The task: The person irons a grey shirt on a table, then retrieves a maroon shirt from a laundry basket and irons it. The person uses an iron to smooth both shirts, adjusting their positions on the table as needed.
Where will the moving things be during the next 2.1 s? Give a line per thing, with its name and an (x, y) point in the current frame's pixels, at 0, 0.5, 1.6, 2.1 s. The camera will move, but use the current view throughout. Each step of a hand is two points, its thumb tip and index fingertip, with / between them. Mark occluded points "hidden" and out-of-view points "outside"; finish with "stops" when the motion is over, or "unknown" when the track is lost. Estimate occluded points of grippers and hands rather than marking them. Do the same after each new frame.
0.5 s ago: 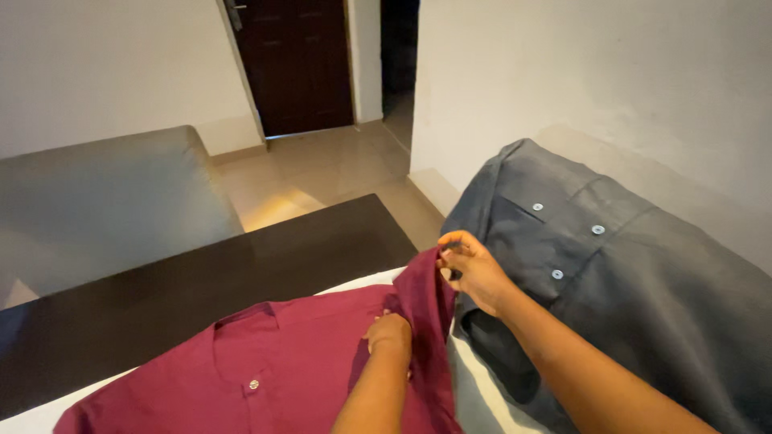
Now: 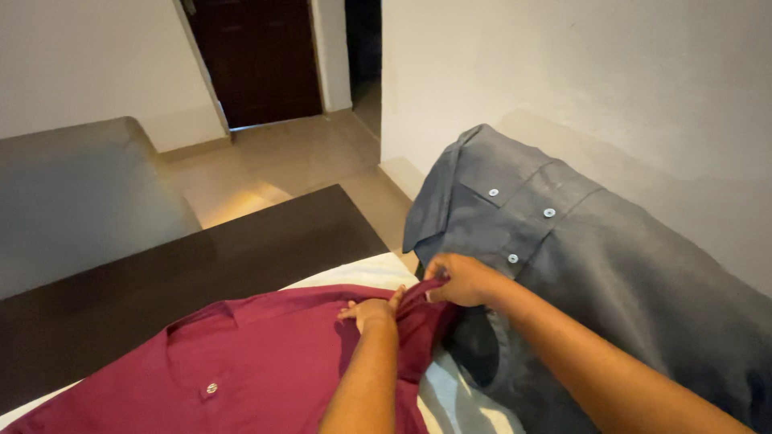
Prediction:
maroon shirt: (259, 376) (268, 368) (330, 379) (345, 382)
left hand: (399, 304)/(394, 292) (391, 309)/(403, 279) (434, 298)/(458, 280) (422, 246)/(416, 242)
right hand: (430, 301)/(427, 277) (443, 292)/(431, 256) (457, 284)/(442, 247) (464, 310)/(450, 258)

